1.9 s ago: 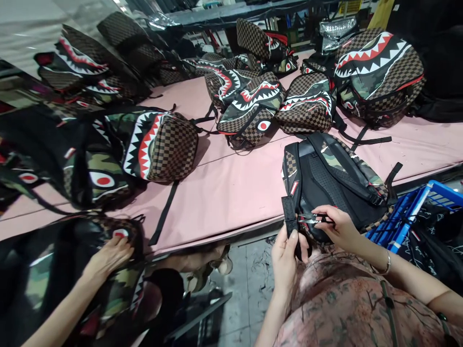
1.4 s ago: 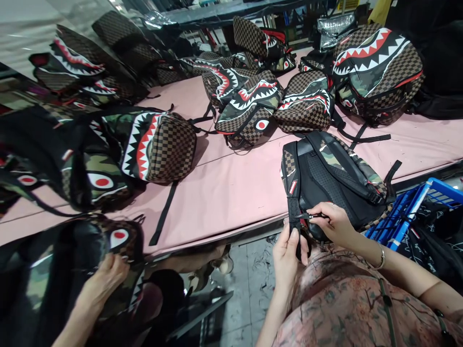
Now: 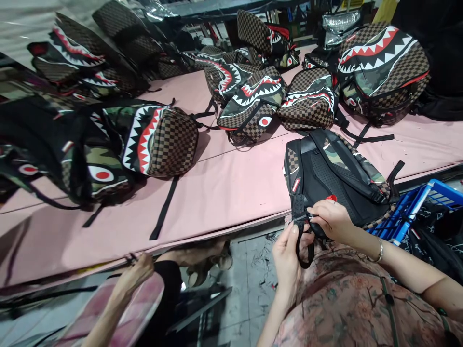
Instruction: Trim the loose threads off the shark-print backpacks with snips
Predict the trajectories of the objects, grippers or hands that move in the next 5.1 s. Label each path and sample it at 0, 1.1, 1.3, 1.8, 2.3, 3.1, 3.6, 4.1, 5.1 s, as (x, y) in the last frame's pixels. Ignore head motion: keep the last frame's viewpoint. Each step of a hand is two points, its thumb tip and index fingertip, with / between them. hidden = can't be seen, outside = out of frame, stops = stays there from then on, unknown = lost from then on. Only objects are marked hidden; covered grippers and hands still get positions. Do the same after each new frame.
checkered shark-print backpack: (336, 186) (327, 185) (325, 184) (324, 185) (324, 184) (316, 186) (314, 183) (310, 182) (307, 184)
thread snips with red grip: (313, 213) (306, 167) (316, 180) (311, 179) (314, 179) (301, 166) (295, 165) (292, 164) (297, 156)
left hand: (300, 228)/(300, 221) (296, 189)/(297, 185) (296, 188)/(296, 182) (297, 189)/(298, 183) (296, 188)/(297, 183) (283, 193)/(284, 183) (282, 193)/(284, 181) (279, 191)/(282, 179) (271, 185)/(267, 167)
right hand: (312, 218)/(307, 215) (299, 163)/(304, 170) (310, 170)/(314, 175) (307, 181)/(310, 182) (308, 181)/(311, 181) (298, 172)/(301, 171) (293, 172)/(294, 171) (290, 172)/(291, 171) (293, 161)/(292, 158)

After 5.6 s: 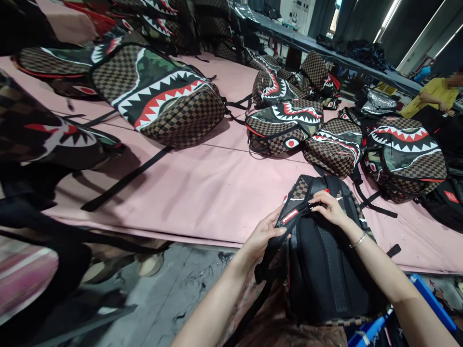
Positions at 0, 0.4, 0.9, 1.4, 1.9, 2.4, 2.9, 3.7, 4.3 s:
checkered shark-print backpack: (327, 247) (327, 246) (328, 247) (330, 249) (332, 252) (338, 255) (339, 255) (341, 252) (334, 246)
thread snips with red grip: (315, 204) (311, 205) (308, 208) (305, 212) (310, 220) (324, 229) (327, 231) (335, 234) (319, 252)
left hand: (288, 230)/(287, 203) (288, 232)/(288, 202) (289, 232)/(291, 205) (295, 232)/(295, 204) (306, 232)/(298, 202) (318, 235)/(304, 207) (324, 236)/(308, 209) (308, 222)/(306, 223) (261, 263)/(261, 258)
right hand: (313, 209)/(310, 204) (309, 210)/(306, 206) (307, 211)/(305, 207) (305, 215)/(301, 212) (314, 220)/(310, 216) (329, 232)/(326, 224) (331, 234)/(328, 227) (329, 235)/(329, 227) (313, 244)/(311, 244)

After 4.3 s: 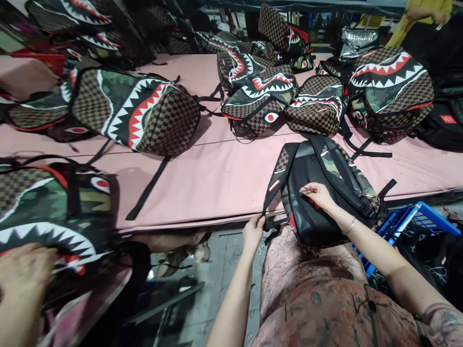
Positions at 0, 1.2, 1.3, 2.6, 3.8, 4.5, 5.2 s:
checkered shark-print backpack: (324, 191) (315, 190) (314, 189) (322, 189) (313, 197) (317, 198) (318, 199)
thread snips with red grip: (308, 197) (298, 191) (299, 189) (369, 215) (336, 222) (343, 207) (345, 206)
left hand: (265, 217)/(266, 215) (277, 187)/(282, 188) (280, 187)/(283, 184) (329, 224)/(328, 222) (320, 211)/(321, 213) (324, 211)/(319, 216) (306, 202)/(319, 210)
right hand: (301, 191)/(301, 192) (299, 190)/(301, 187) (300, 189)/(302, 186) (362, 217)/(361, 212) (326, 225)/(326, 218) (342, 211)/(340, 207) (345, 210)/(342, 204)

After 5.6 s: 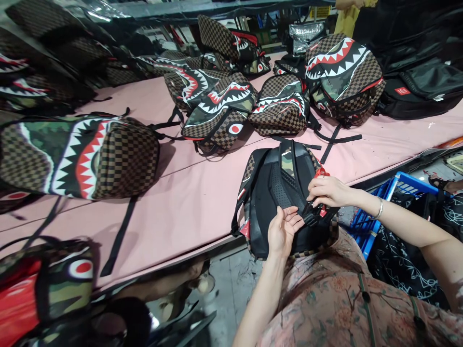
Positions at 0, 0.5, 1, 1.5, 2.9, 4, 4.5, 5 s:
thread snips with red grip: (313, 200) (319, 199) (310, 227) (322, 214) (310, 202) (310, 210) (319, 208) (325, 202)
left hand: (280, 205)/(295, 209) (287, 207)/(288, 209) (295, 209)/(286, 207) (290, 205)/(289, 203) (297, 205)/(292, 206) (304, 213)/(302, 212) (299, 202)/(305, 212) (310, 213)/(307, 211)
right hand: (311, 206)/(310, 201) (314, 207)/(310, 196) (313, 220)/(311, 223) (316, 220)/(314, 208) (312, 204)/(310, 200) (303, 216)/(306, 213) (310, 211)/(314, 207) (321, 207)/(321, 203)

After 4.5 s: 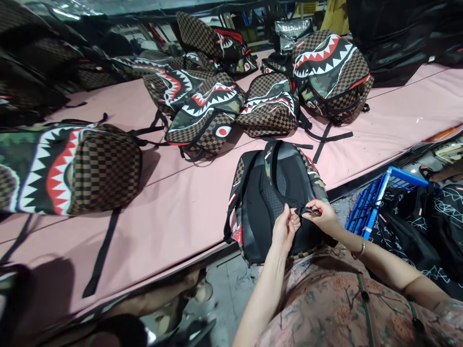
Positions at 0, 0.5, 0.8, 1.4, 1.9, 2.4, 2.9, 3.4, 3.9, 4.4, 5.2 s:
thread snips with red grip: (312, 210) (317, 204) (313, 216) (310, 215) (323, 196) (326, 209) (316, 208) (316, 211) (324, 209) (322, 193) (310, 207)
left hand: (291, 206)/(297, 215) (303, 216)/(300, 214) (305, 216)/(303, 212) (304, 217)/(304, 213) (303, 218)/(302, 212) (304, 216)/(300, 211) (305, 217)/(303, 212) (304, 216)/(300, 211) (299, 211)/(296, 214) (300, 221)/(303, 210) (271, 221)/(277, 215)
right hand: (303, 213)/(307, 209) (313, 209)/(314, 204) (315, 210)/(307, 206) (312, 210)/(306, 213) (311, 199)/(312, 205) (323, 211)/(322, 209) (315, 208)/(315, 209) (318, 211)/(318, 211) (319, 214)/(318, 209) (308, 198)/(304, 210) (306, 211)/(303, 206)

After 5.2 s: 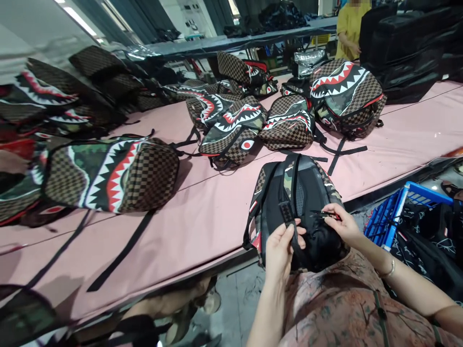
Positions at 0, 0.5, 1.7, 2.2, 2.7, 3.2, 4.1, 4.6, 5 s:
checkered shark-print backpack: (298, 212) (298, 212) (301, 210) (298, 214) (296, 216) (298, 223) (276, 183) (287, 185) (288, 188)
thread snips with red grip: (329, 215) (313, 219) (314, 213) (307, 222) (332, 208) (330, 185) (313, 206) (324, 178) (301, 152)
left hand: (295, 225)/(298, 221) (304, 229)/(309, 226) (304, 231)/(301, 226) (301, 232)/(300, 227) (277, 235)/(280, 236) (253, 209)/(257, 212) (255, 157)/(231, 113) (256, 127)/(255, 135) (251, 122)/(252, 133)
right hand: (325, 219)/(322, 214) (319, 219)/(315, 215) (303, 216)/(311, 216) (316, 221)/(312, 221) (330, 210)/(327, 205) (327, 187)/(326, 186) (309, 224)/(302, 210) (316, 187)/(316, 176) (292, 157)/(293, 152)

